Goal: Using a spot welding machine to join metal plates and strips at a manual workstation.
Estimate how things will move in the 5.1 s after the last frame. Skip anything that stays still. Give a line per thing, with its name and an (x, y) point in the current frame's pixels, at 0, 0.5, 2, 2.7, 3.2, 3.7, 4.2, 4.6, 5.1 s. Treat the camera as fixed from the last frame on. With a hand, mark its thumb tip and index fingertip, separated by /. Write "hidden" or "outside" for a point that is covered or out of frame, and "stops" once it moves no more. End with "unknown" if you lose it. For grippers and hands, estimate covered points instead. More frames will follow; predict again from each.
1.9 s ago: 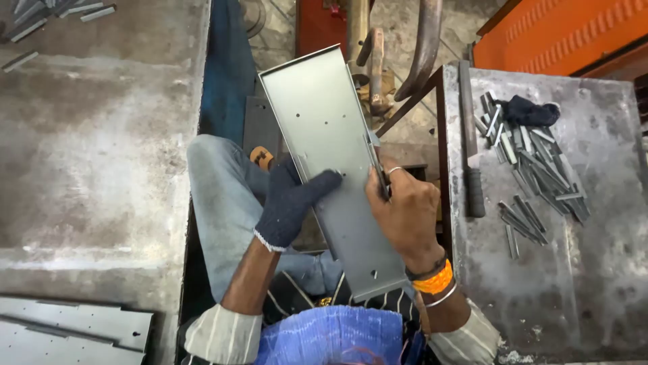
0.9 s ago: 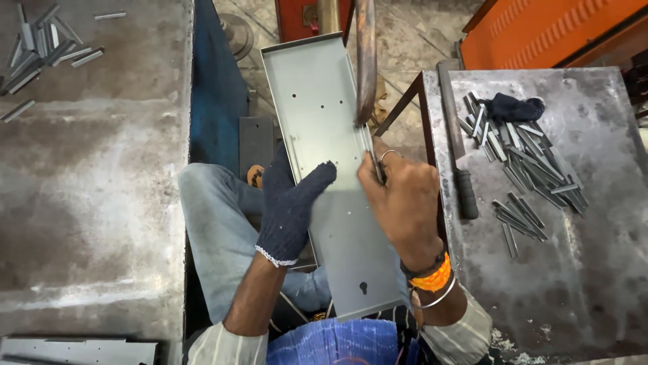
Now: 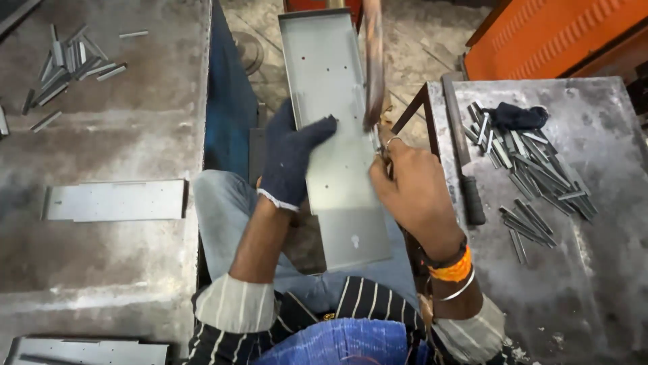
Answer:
grey flanged metal plate: (335, 140) (335, 134) (108, 346) outside outside outside outside hidden hidden
grey flanged metal plate: (115, 201) (115, 201) (115, 201) (115, 201) (148, 190) (177, 234) (221, 192) (336, 211) (432, 215)
small dark metal spacer bar: (385, 157) (379, 151) (197, 268) (228, 246) (245, 229) (241, 222) (273, 172) (373, 191) hidden
left hand: (332, 122)/(328, 103) (328, 116)/(326, 98) (100, 341)/(101, 343) (208, 212)/(181, 207) (198, 195)/(149, 166) (214, 225)/(162, 226) (222, 189)/(215, 175) (316, 192)/(323, 188) (398, 190)/(403, 192)
right hand: (374, 159)/(388, 163) (372, 158)/(383, 158) (194, 275)/(205, 272) (210, 263)/(245, 253) (228, 242)/(259, 234) (226, 235)/(254, 232) (257, 181)/(260, 175) (362, 187)/(361, 202) (516, 213)/(523, 217)

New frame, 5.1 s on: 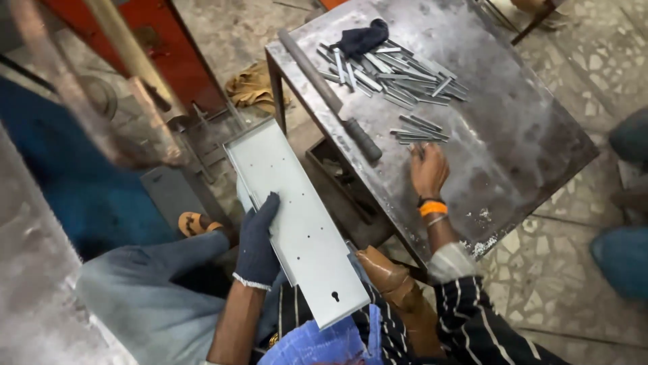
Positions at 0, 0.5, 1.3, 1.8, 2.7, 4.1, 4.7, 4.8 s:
grey flanged metal plate: (296, 221) (308, 217) (311, 216) (306, 215) (268, 222) (140, 254) (111, 267) (115, 265)
small dark metal spacer bar: hidden hidden hidden hidden hidden (245, 207) (228, 205) (230, 204)
short silver metal strip: hidden hidden hidden (413, 155) (290, 191) (221, 181) (199, 180) (201, 179)
left hand: (273, 198)/(285, 193) (278, 202)/(286, 199) (277, 201)/(284, 195) (273, 197)/(283, 194) (276, 208)/(282, 196) (198, 228)/(191, 212) (178, 227)/(170, 209) (178, 224)/(169, 205)
right hand: (412, 147)/(420, 147) (424, 146)/(427, 132) (420, 163)/(426, 157) (415, 155)/(421, 151) (290, 199)/(292, 187) (234, 204)/(218, 166) (214, 203)/(203, 165) (214, 200)/(203, 166)

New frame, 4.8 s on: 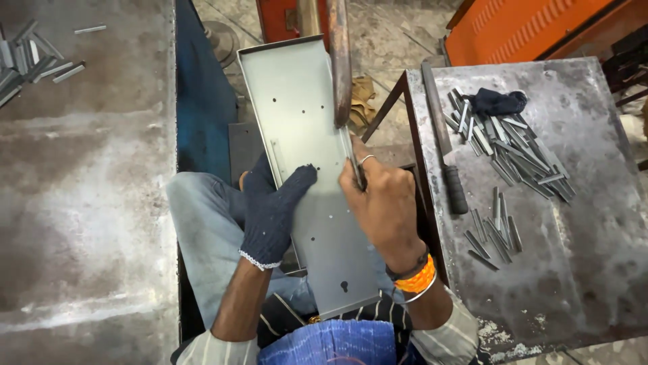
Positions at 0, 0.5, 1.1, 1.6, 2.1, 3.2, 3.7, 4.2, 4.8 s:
grey flanged metal plate: (307, 177) (315, 183) (312, 170) (301, 128) (307, 169) outside outside stops
grey flanged metal plate: hidden (61, 209) (61, 209) (61, 209) (61, 209) (61, 209) (61, 209) (134, 209) (128, 215)
small dark metal spacer bar: (357, 174) (360, 173) (362, 168) (353, 141) (357, 194) (129, 261) (171, 263) (195, 241) (206, 215)
short silver metal strip: (345, 143) (348, 145) (348, 133) (343, 120) (346, 161) hidden hidden hidden hidden
left hand: (309, 171)/(303, 153) (311, 169)/(306, 153) (307, 153)/(304, 137) (291, 105)/(293, 91) (298, 140)/(293, 116) outside (153, 226)/(117, 218) (172, 201)/(113, 183) (154, 201)/(72, 206)
right hand: (346, 165)/(351, 134) (346, 164)/(350, 140) (346, 160)/(362, 155) (344, 153)/(352, 132) (346, 186)/(360, 182) (118, 280)/(141, 275) (145, 280)/(182, 275) (174, 259)/(203, 255) (182, 225)/(203, 229)

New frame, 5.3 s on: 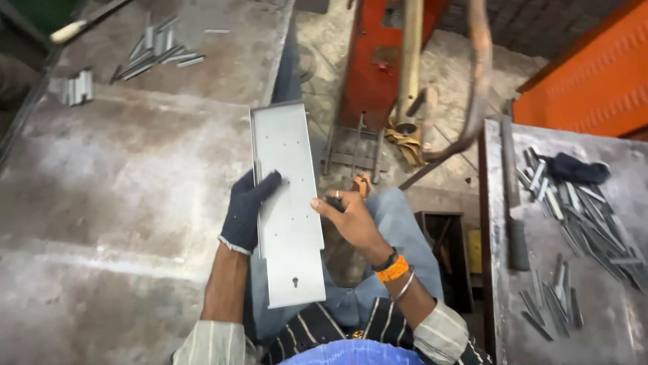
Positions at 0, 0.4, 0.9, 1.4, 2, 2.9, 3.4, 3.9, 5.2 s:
grey flanged metal plate: (288, 205) (377, 233) (428, 252) (426, 238) (385, 228) (400, 199) (421, 206) (424, 212) (420, 169)
small dark metal spacer bar: (333, 203) (463, 247) (463, 244) (462, 239) (410, 225) (440, 213) (455, 207) (455, 203) (451, 192)
short silver metal strip: hidden hidden (538, 297) (446, 222) (394, 216) (434, 185) (452, 177) (452, 179) (447, 172)
left hand: (275, 178)/(281, 172) (369, 202)/(372, 195) (421, 226)/(421, 219) (409, 219)/(411, 218) (377, 224)/(377, 217) (395, 209)/(383, 186) (405, 187)/(401, 172) (409, 187)/(408, 165) (404, 143)/(403, 125)
right hand: (314, 201)/(314, 208) (454, 248)/(452, 250) (545, 308)/(553, 301) (452, 232)/(458, 229) (403, 217)/(407, 214) (430, 201)/(439, 178) (446, 196)/(454, 175) (443, 196)/(450, 196) (443, 191)/(453, 190)

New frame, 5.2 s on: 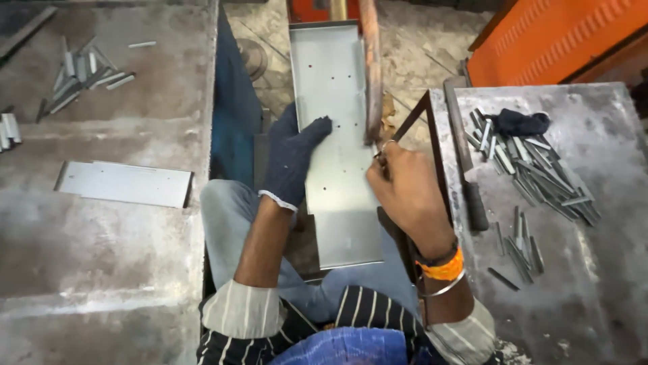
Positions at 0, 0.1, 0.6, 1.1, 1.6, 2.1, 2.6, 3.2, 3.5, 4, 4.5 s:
grey flanged metal plate: (336, 145) (340, 146) (316, 172) (162, 290) outside stops
grey flanged metal plate: (124, 184) (124, 184) (124, 184) (124, 184) (124, 184) (160, 184) (169, 216) (183, 228) (211, 193) (371, 218) (401, 214)
small dark metal spacer bar: (381, 160) (386, 165) (360, 186) (209, 276) (215, 263) (246, 233) (251, 228) (257, 222) (299, 194) (423, 203) hidden
short silver metal strip: (503, 279) (503, 279) (503, 279) (503, 279) (503, 279) (503, 279) (503, 279) (503, 279) (503, 279) (503, 279) (509, 259)
left hand: (326, 122)/(324, 105) (330, 127)/(329, 107) (302, 159)/(299, 140) (137, 293)/(129, 291) (148, 276)/(109, 277) (230, 181)/(191, 150) (218, 212)/(172, 211) (219, 214)/(167, 208) (203, 179)/(197, 174) (357, 191)/(359, 183) (379, 189)/(378, 184)
right hand: (373, 161)/(383, 158) (376, 169)/(387, 165) (340, 179)/(365, 182) (208, 282)/(230, 277) (199, 282)/(225, 276) (230, 246)/(252, 245) (237, 242)/(258, 240) (243, 236)/(267, 233) (279, 201)/(288, 206) (408, 201)/(402, 214) (507, 267)/(513, 260)

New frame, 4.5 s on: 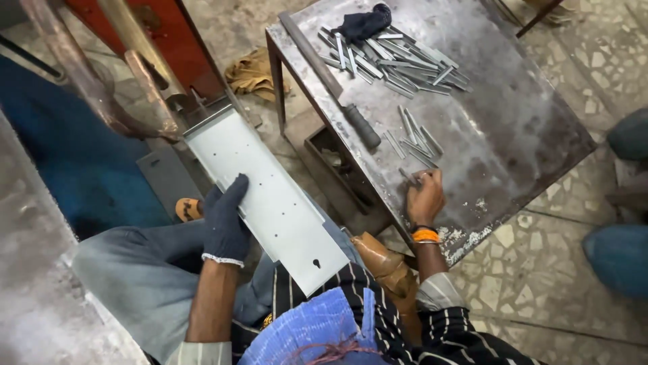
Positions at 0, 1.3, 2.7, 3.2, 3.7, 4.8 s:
grey flanged metal plate: (266, 200) (185, 237) (127, 207) (140, 221) (133, 215) (120, 194)
small dark metal spacer bar: hidden (214, 218) (212, 170) (215, 173) (213, 168) (230, 190)
short silver metal strip: (409, 178) (170, 227) (145, 157) (152, 162) (148, 151) (152, 166)
left hand: (243, 179)/(245, 172) (206, 221)/(213, 211) (158, 193)/(144, 173) (161, 197)/(154, 182) (148, 186)/(143, 167) (136, 165)/(129, 146)
right hand: (414, 185)/(416, 176) (204, 217)/(205, 210) (191, 164)/(190, 138) (190, 168)/(203, 158) (188, 167)/(216, 163) (217, 189)/(239, 190)

